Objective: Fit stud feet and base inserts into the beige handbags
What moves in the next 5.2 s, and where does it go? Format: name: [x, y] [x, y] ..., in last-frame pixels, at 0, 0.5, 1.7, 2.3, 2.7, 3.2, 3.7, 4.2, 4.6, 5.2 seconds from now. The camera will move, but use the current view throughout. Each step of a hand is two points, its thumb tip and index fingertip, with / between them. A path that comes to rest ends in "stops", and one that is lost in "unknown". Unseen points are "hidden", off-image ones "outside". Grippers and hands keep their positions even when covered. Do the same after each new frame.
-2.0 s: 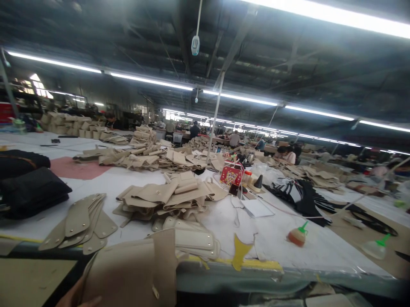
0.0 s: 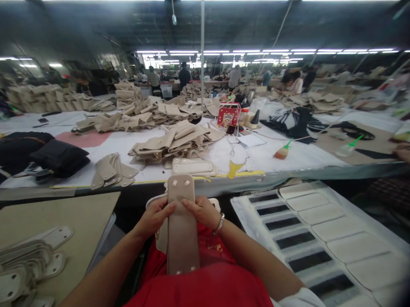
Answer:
beige handbag with studded base: [182, 226] [249, 213] [238, 229] [226, 228] [224, 228] [214, 221] [201, 220] [197, 220] stops
left hand: [176, 205]/[180, 205] [249, 241]/[243, 234] [238, 212]/[231, 219] [229, 195]/[219, 201] [224, 197]/[216, 206] [207, 172]/[211, 178] [214, 184]/[218, 179] [210, 181]/[214, 178] [195, 171]/[210, 172] [204, 213]/[203, 201]
right hand: [183, 201]/[181, 210] [266, 221]/[255, 222] [254, 204]/[250, 215] [240, 199]/[238, 214] [239, 191]/[243, 177] [227, 195]/[227, 196] [210, 219]/[207, 219] [203, 249]/[201, 247] [213, 199]/[208, 192] [211, 194]/[210, 189]

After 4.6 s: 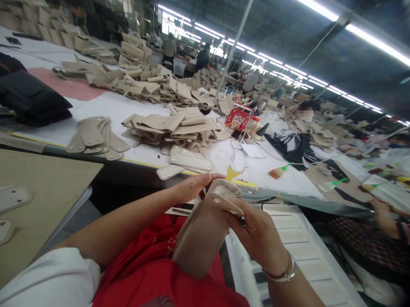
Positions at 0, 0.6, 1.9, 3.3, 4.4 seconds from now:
beige handbag with studded base: [204, 230] [199, 226] [204, 224] [201, 227] [207, 223]
left hand: [214, 176]/[223, 179] [207, 224]/[206, 207] [205, 219]/[199, 222] [212, 196]/[208, 203] [214, 184]/[215, 188]
right hand: [227, 215]/[222, 205] [222, 206]/[221, 199] [210, 212]/[204, 209] [228, 185]/[228, 190] [226, 190]/[233, 195]

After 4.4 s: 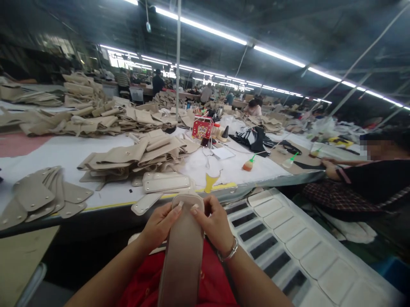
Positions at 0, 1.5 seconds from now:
beige handbag with studded base: [183, 252] [180, 261]
left hand: [180, 207]/[186, 209] [177, 201]/[172, 217]
right hand: [193, 209]/[203, 210] [190, 216]/[192, 226]

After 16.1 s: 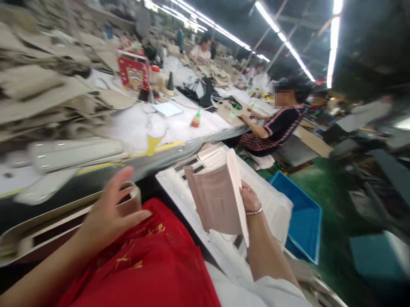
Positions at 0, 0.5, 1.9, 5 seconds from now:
beige slotted bag shell: [67, 226] [67, 226] [108, 221] [111, 226]
beige handbag body with white base: [195, 221] outside [63, 218] [90, 213]

